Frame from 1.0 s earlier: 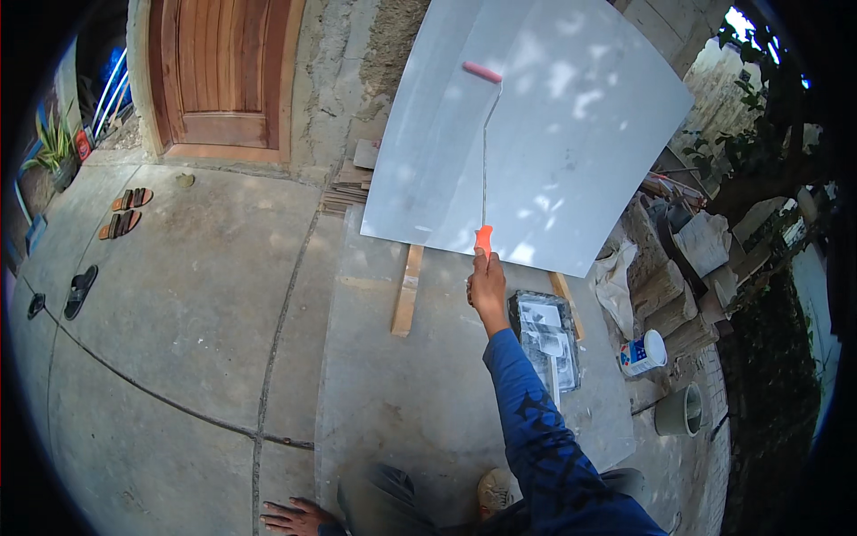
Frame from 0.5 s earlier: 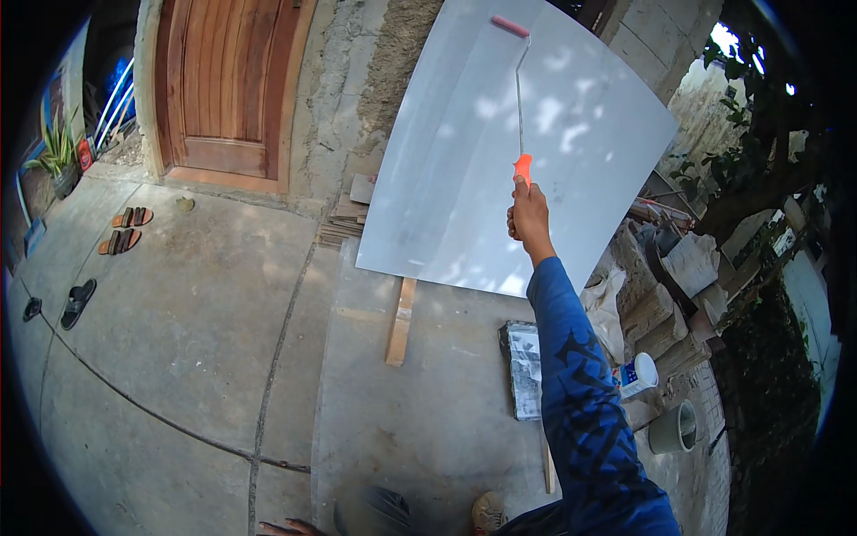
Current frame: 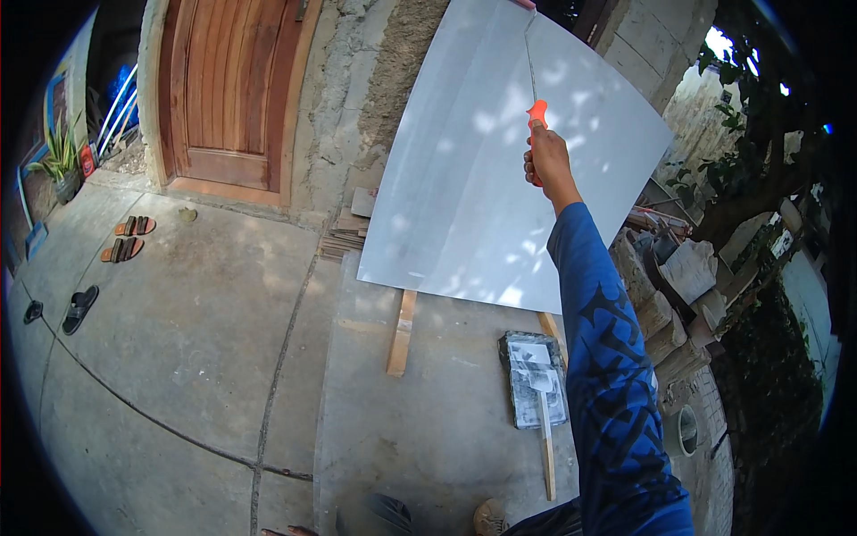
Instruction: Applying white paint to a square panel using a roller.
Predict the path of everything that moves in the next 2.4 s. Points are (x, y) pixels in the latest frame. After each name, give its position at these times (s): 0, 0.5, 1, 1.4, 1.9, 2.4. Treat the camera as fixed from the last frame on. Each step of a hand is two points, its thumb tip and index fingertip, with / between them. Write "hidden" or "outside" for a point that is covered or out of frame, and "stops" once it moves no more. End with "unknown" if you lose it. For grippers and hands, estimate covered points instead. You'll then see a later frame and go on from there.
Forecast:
pink paint roller with orange handle: (532, 71) (511, 100) (515, 75) (505, 81) (459, 188) (430, 278)
right hand: (537, 120)/(532, 142) (513, 158)/(511, 180) (518, 132)/(514, 156) (506, 137)/(503, 158) (457, 256)/(457, 273) (429, 348)/(434, 356)

